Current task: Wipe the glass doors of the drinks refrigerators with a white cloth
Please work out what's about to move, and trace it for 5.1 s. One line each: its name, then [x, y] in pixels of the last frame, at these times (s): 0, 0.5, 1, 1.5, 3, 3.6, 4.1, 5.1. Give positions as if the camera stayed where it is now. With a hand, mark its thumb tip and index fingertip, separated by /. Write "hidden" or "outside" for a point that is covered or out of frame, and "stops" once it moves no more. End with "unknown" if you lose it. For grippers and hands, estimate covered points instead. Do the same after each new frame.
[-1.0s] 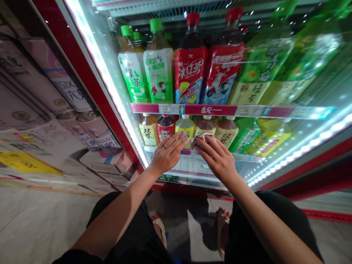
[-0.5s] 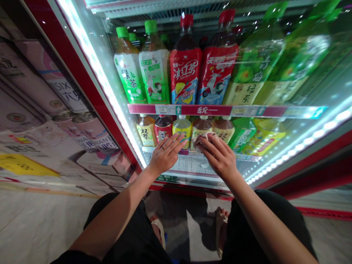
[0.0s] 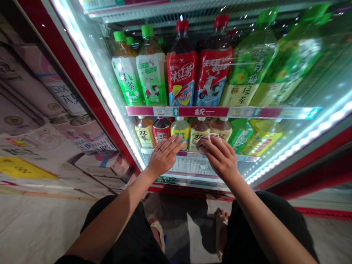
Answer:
white cloth: [205, 142] [205, 141] [204, 145] [205, 145] [211, 144] [213, 144] [211, 144] [215, 143]
left hand: [172, 152]/[184, 143] [172, 153]/[185, 143] [173, 153]/[186, 143] [176, 155]/[189, 146] [177, 157]/[190, 148] stops
right hand: [205, 151]/[197, 148] [206, 152]/[197, 146] [207, 154]/[199, 152] [208, 155]/[200, 152] [212, 153]/[206, 151] [213, 152]/[208, 150] [211, 153]/[207, 151] [215, 152]/[209, 149]

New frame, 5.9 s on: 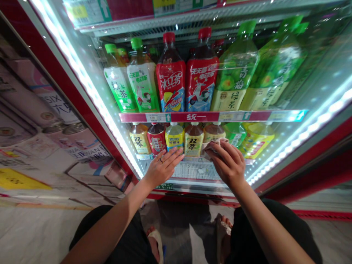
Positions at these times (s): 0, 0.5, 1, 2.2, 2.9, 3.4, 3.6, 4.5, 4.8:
white cloth: [212, 147] [212, 150] [212, 155] [216, 155] [228, 156] [224, 153] [230, 162] [247, 162] [250, 161]
left hand: [172, 165]/[184, 155] [174, 164]/[186, 155] [181, 169]/[194, 161] [215, 149]/[226, 143] [223, 152]/[238, 149] [220, 157]/[229, 145] [226, 162]/[239, 154] [240, 163]/[258, 156] [236, 159]/[257, 151]
right hand: [212, 156]/[204, 152] [213, 157]/[207, 155] [216, 161]/[211, 159] [239, 166]/[231, 159] [261, 171]/[254, 164] [268, 169]/[261, 161] [266, 169]/[259, 160] [264, 171]/[258, 158] [267, 172]/[264, 159]

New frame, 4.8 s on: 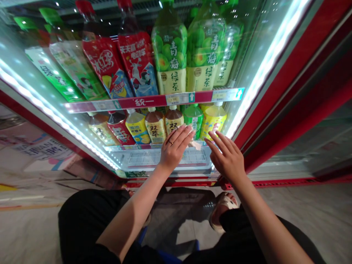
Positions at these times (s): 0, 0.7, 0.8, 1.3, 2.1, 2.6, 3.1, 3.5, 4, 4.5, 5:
white cloth: [192, 141] [199, 144] [197, 146] [200, 146] [212, 142] [212, 144] [215, 145] stops
left hand: [183, 141]/[195, 131] [195, 147]/[207, 139] [191, 146]/[203, 139] [193, 147]/[206, 139] [202, 146]/[215, 137] [204, 147]/[217, 139] [207, 148]/[220, 141] [208, 149]/[218, 143] [211, 149]/[220, 143] [212, 153]/[218, 148] [213, 151]/[218, 147]
right hand: [213, 150]/[205, 138] [213, 149]/[205, 141] [214, 149]/[205, 140] [219, 148]/[211, 139] [222, 147]/[213, 140] [226, 145]/[218, 137] [229, 144]/[223, 136] stops

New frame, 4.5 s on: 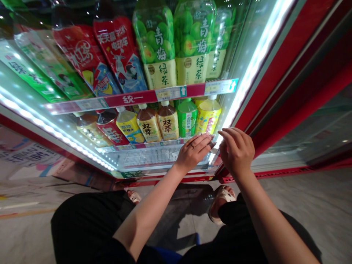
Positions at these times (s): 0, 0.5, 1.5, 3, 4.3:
white cloth: [210, 142] [211, 140] [206, 140] [204, 142] [195, 143]
left hand: [207, 149]/[213, 143] [208, 147]/[214, 143] [202, 147]/[209, 139] [201, 148]/[207, 142] [188, 146]/[197, 141]
right hand: [224, 140]/[217, 131] [224, 140]/[217, 131] [218, 143]/[209, 134] [214, 144]/[206, 136] [210, 145]/[203, 139]

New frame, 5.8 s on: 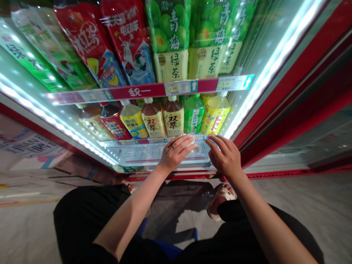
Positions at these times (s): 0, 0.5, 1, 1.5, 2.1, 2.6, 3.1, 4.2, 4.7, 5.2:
white cloth: [194, 145] [196, 142] [195, 141] [196, 141] [189, 142] [183, 145] [182, 145] [178, 146] stops
left hand: [188, 148]/[197, 144] [190, 145]/[199, 142] [190, 144]/[201, 140] [190, 146]/[201, 142] [185, 147]/[194, 143] [178, 148]/[187, 144] [178, 148]/[187, 145] [170, 148]/[179, 142] stops
right hand: [212, 147]/[203, 140] [209, 148]/[201, 141] [210, 148]/[200, 141] [210, 149]/[201, 142] [202, 152]/[194, 143] [197, 154]/[187, 146] stops

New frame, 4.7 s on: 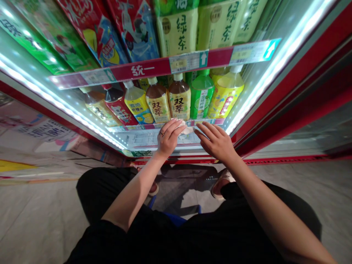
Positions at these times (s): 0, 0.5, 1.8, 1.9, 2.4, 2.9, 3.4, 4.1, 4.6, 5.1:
white cloth: [185, 128] [185, 127] [182, 130] [181, 133] [182, 131] [181, 132] [182, 132] [181, 130] [180, 129] [177, 132]
left hand: [178, 131]/[186, 125] [178, 130]/[185, 125] [178, 133]/[186, 130] [178, 136]/[186, 133] [178, 133]/[186, 130] [177, 136]/[185, 133] [179, 136]/[188, 134] [178, 134]/[184, 132] [174, 131]/[181, 129] [175, 134]/[181, 132]

